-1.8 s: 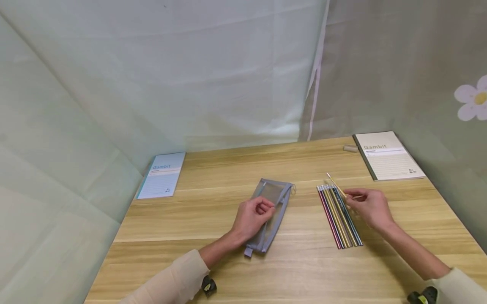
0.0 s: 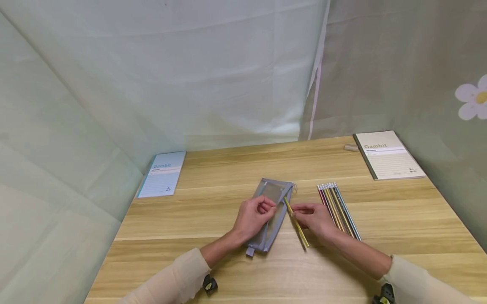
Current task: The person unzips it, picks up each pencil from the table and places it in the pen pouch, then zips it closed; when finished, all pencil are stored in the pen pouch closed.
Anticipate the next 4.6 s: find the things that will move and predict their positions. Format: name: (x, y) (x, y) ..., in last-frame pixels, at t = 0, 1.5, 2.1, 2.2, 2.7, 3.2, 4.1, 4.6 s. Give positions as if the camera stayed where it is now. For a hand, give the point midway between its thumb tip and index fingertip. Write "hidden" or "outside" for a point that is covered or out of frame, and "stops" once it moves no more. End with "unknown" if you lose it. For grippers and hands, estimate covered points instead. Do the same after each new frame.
yellow pencil: (294, 220) (280, 214) (280, 213) (279, 214) (278, 215) (277, 215) (276, 211) (275, 212)
right hand: (285, 213) (280, 213) (284, 231) (284, 232) (282, 235) (279, 240) (273, 237) (272, 235)

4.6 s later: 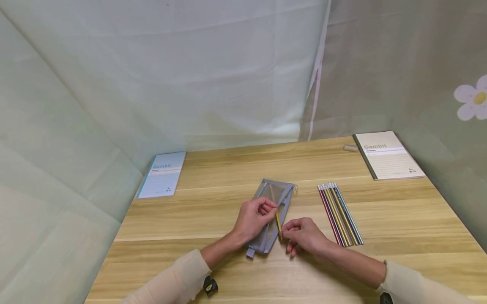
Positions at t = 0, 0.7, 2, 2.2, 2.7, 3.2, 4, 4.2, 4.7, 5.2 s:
left hand: (268, 210) (268, 210) (264, 203) (262, 200) (260, 203) (263, 207) stops
right hand: (273, 235) (270, 228) (270, 238) (277, 233) (303, 218) (331, 207) (338, 206) stops

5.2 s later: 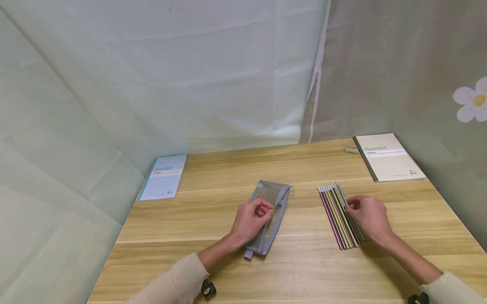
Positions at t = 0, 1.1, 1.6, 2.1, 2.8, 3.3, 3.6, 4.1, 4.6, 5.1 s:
teal pencil: (350, 211) (341, 204) (314, 220) (293, 226) (279, 221) (273, 217) hidden hidden hidden hidden
right hand: (340, 207) (330, 200) (303, 215) (282, 221) (272, 213) (270, 210) (269, 210) (281, 210) (309, 203) (334, 203)

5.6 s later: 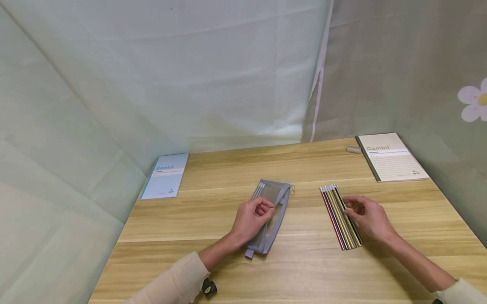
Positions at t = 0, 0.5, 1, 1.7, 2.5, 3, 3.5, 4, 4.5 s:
black pencil: (348, 215) (353, 213) (354, 211) (349, 205) (323, 211) (309, 225) (295, 228) (287, 222) (280, 219)
right hand: (338, 206) (341, 206) (343, 206) (340, 199) (311, 203) (294, 218) (281, 222) (276, 217) (273, 214)

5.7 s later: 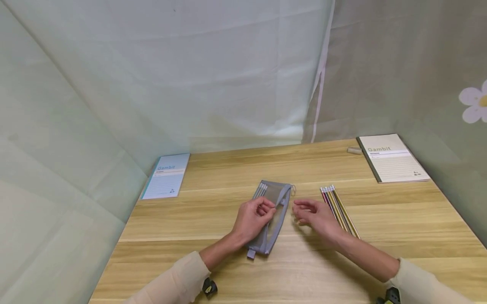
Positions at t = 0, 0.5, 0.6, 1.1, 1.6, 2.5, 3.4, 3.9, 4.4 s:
yellow pencil: (348, 215) (348, 215) (348, 215) (348, 215) (348, 215) (351, 210) (350, 200) (335, 204) (315, 223)
right hand: (287, 208) (314, 200) (318, 199) (335, 201) (338, 206) (339, 206) (340, 195) (323, 197) (305, 218)

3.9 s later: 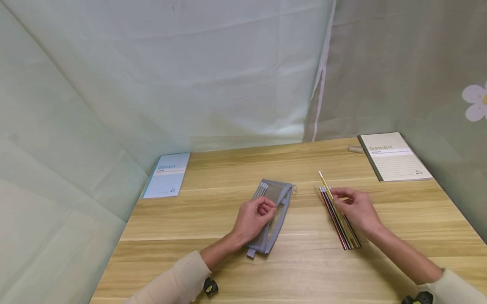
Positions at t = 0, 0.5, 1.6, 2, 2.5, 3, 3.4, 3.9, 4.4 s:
yellow pencil: (336, 203) (316, 223) (288, 224) (284, 221) (279, 220) hidden hidden hidden hidden
right hand: (324, 196) (305, 218) (279, 218) (276, 215) (273, 213) (276, 213) (292, 208) (318, 201) (333, 203)

